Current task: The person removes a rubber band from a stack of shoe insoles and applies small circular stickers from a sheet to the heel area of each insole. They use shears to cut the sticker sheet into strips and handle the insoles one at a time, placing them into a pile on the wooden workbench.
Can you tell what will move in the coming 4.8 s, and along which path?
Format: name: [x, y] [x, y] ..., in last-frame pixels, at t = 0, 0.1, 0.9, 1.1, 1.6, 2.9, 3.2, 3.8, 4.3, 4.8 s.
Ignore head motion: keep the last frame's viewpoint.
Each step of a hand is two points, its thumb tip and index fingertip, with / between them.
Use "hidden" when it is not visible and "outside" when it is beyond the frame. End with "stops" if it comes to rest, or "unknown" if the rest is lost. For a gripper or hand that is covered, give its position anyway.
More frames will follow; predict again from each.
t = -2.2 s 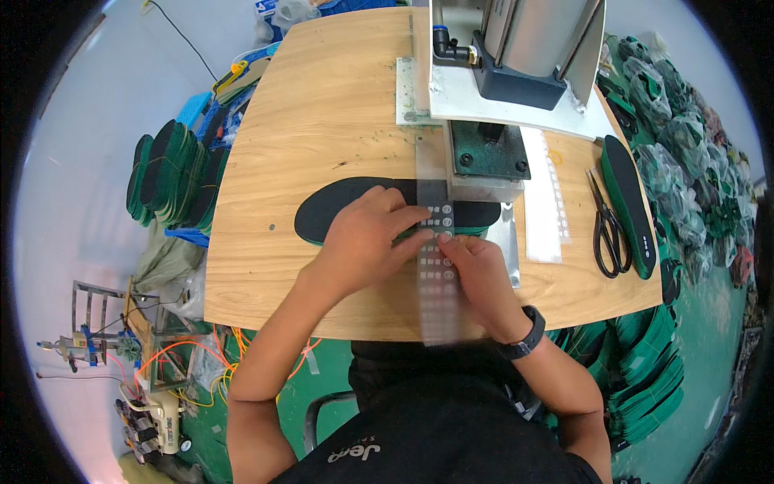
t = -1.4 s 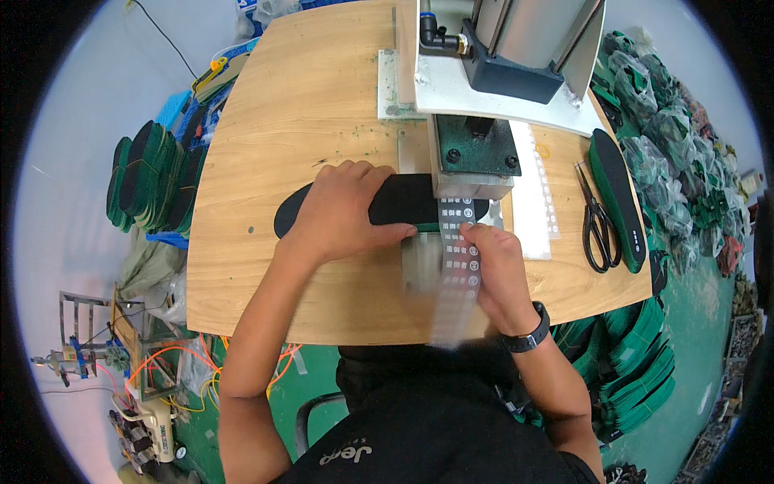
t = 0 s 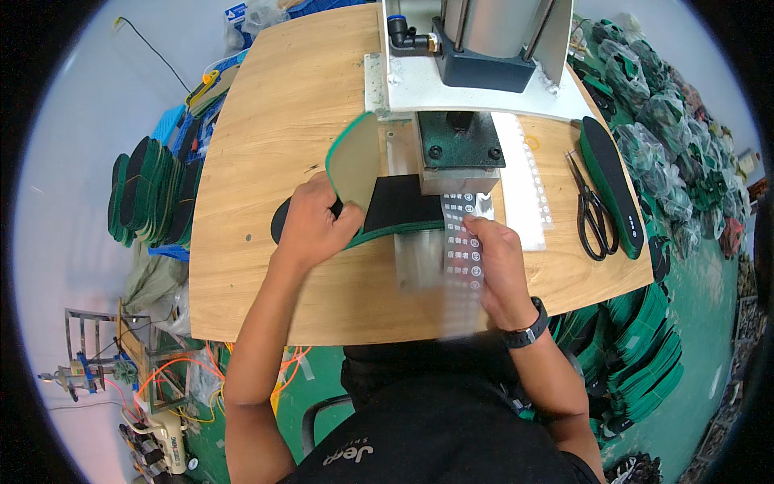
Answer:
clear logo sticker strip: [462, 260] [459, 263] [456, 266] [483, 274] [459, 263] [459, 262] [457, 260] [460, 272] [485, 267] [455, 260]
stack of black and green insoles: [377, 208] [376, 209] [383, 209] [377, 211] [367, 207] [356, 200] [351, 201] [387, 207] [376, 202] [345, 190]
left hand: [350, 208]/[348, 203] [349, 207]/[346, 203] [393, 228]/[386, 176] [382, 221]/[379, 181] [345, 192]/[344, 193] [330, 189]/[335, 194] [339, 192]/[337, 201] [391, 235]/[388, 172] [385, 222]/[386, 168] [338, 185]/[337, 190]
right hand: [469, 216]/[464, 232] [466, 220]/[461, 235] [465, 219]/[458, 236] [500, 222]/[490, 233] [466, 218]/[459, 230] [463, 215]/[461, 230] [460, 218]/[459, 233] [473, 218]/[464, 236] [504, 208]/[493, 216] [460, 217]/[457, 235]

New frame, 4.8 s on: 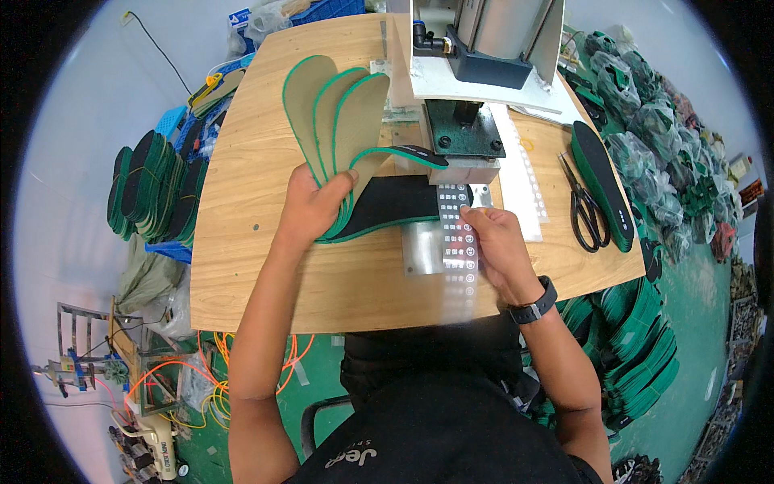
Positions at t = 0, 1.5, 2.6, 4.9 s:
clear logo sticker strip: [458, 249] [461, 250] [473, 259] [454, 261]
left hand: [350, 173]/[349, 179] [347, 182]/[352, 171] [365, 193]/[367, 160] [366, 201]/[345, 152]
right hand: [462, 209]/[460, 225] [464, 208]/[459, 227] [477, 232]/[472, 246] [463, 216]/[458, 238]

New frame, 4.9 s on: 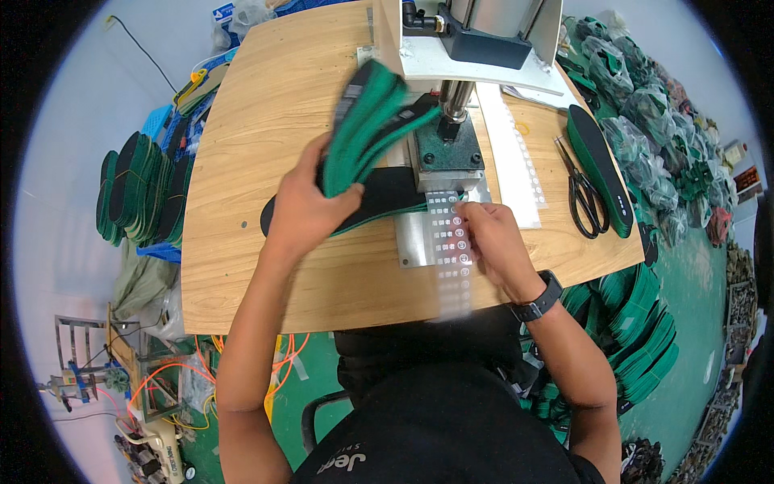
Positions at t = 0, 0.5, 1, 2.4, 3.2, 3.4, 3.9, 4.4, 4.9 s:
clear logo sticker strip: [450, 249] [464, 254] [448, 247] [443, 250] [447, 249] [480, 251] [508, 189] stops
stack of black and green insoles: [357, 163] [358, 172] [332, 160] [324, 159] [366, 183] [365, 183] [319, 219] [297, 194] [304, 265]
stack of black and green insoles: [600, 169] [600, 169] [600, 169] [600, 169] [600, 169] [600, 169] [600, 169] [608, 171] [748, 225]
left hand: [356, 191]/[332, 141] [359, 194]/[351, 134] [330, 180]/[329, 148] [323, 179]/[320, 158] [367, 218]/[351, 148] [366, 223]/[347, 149] [316, 241]/[309, 196] [284, 234]/[271, 174] [248, 305]/[245, 246]
right hand: [458, 202]/[453, 226] [473, 213]/[466, 228] [451, 202]/[452, 224] [449, 204]/[452, 228] [459, 215]/[458, 236] [501, 215]/[491, 229] [544, 55]/[557, 84] [598, 170]/[602, 173] [698, 211]/[667, 152]

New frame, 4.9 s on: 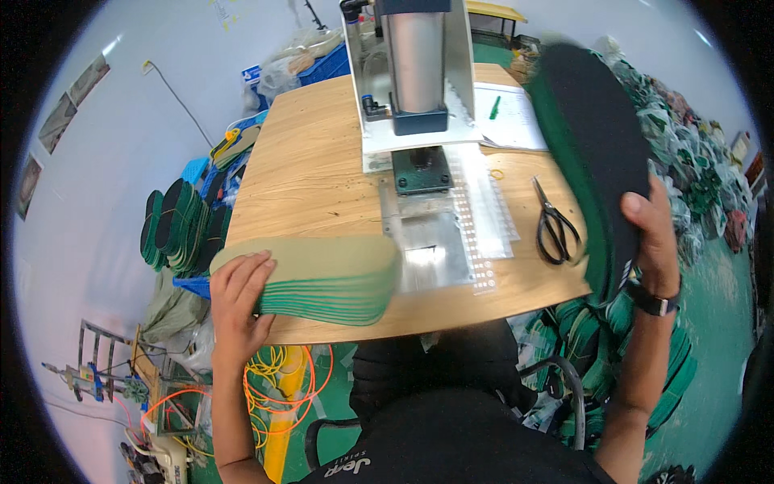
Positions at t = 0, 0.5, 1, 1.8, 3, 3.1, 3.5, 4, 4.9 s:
stack of black and green insoles: [312, 281] [269, 216] [288, 263] [282, 434] [536, 271] [538, 266] [561, 313] [569, 277] [636, 288]
stack of black and green insoles: [593, 169] [266, 281] [284, 293] [330, 452] [552, 377] [552, 366] [561, 463] [568, 419] [674, 340]
yellow rubber band: hidden hidden [319, 241] [321, 375] [544, 297] [532, 323] [556, 388] [555, 401] [604, 367]
left hand: [270, 308]/[272, 261] [292, 338]/[255, 281] [292, 327]/[237, 252] [310, 351]/[332, 352] [429, 325]/[438, 332] [467, 400]/[464, 398] [503, 455]/[507, 449] [521, 449]/[499, 451] [587, 382]/[608, 308]
right hand: [621, 198]/[599, 159] [300, 314]/[298, 223] [321, 311]/[287, 240] [376, 470]/[280, 410] [523, 352]/[568, 267] [526, 340]/[566, 272] [525, 387]/[617, 311] [539, 350]/[616, 277] [590, 381]/[605, 318]

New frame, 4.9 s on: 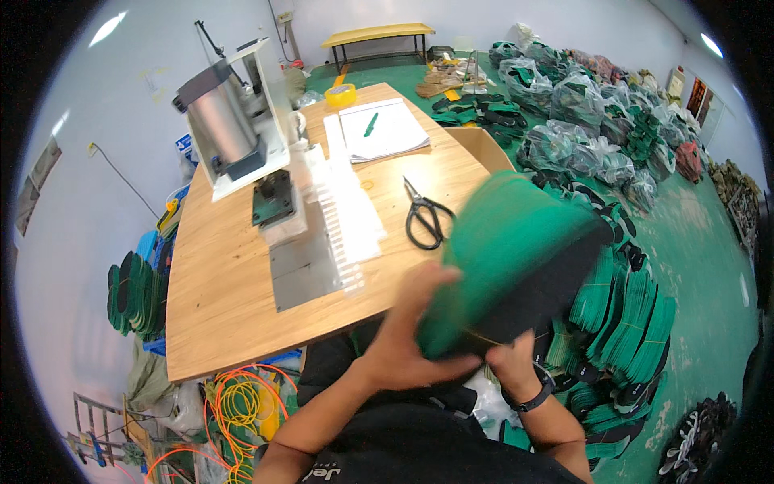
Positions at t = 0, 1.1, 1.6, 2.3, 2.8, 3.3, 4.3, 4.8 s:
stack of black and green insoles: [166, 300] [166, 300] [166, 300] [175, 296] [139, 301] [167, 304] [204, 308] [225, 310]
banded stack of tan and green insoles: [169, 311] [169, 311] [169, 311] [174, 302] [124, 287] [122, 297] [200, 319] [205, 303]
left hand: [466, 359]/[448, 272] [162, 337]/[165, 333] [157, 334]/[159, 343] [184, 317]/[177, 328] [119, 312]/[107, 302] [102, 251]/[116, 222] [205, 327]/[194, 303] [210, 309]/[193, 273]
right hand: [468, 356]/[484, 287] [541, 126]/[581, 84] [352, 301]/[366, 256] [361, 307]/[359, 294] [307, 331]/[302, 301] [176, 358]/[170, 286] [218, 340]/[230, 283] [231, 319]/[226, 272]

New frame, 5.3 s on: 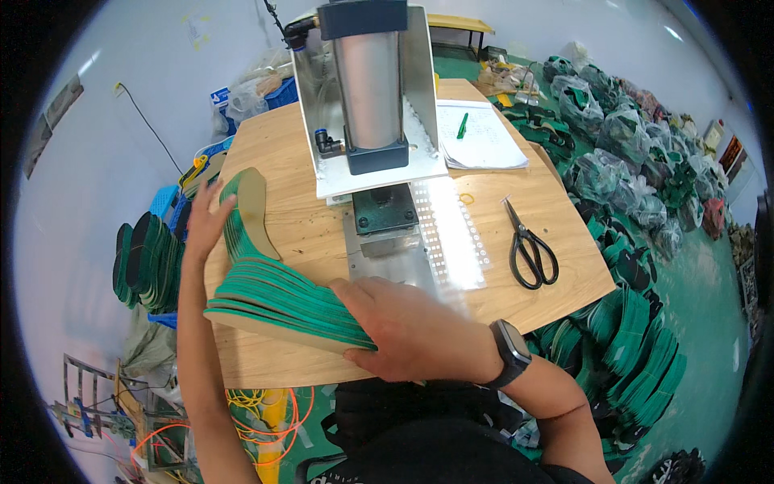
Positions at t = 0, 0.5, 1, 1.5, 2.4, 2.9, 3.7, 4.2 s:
stack of black and green insoles: [308, 312] [358, 332] [320, 337] [322, 331] [345, 296] [349, 298] [355, 275] [353, 264]
left hand: [246, 199]/[235, 174] [303, 346]/[315, 311] [300, 361]/[282, 296] [302, 359]/[276, 314] [299, 335]/[289, 271] [277, 310]/[266, 256] [305, 309]/[284, 244] [308, 295]/[279, 236]
right hand: [366, 344]/[352, 293] [390, 340]/[390, 298] [385, 355]/[365, 313] [394, 357]/[384, 304] [435, 319]/[439, 267] [440, 324]/[441, 272] [433, 291]/[432, 248] [427, 276]/[429, 237]

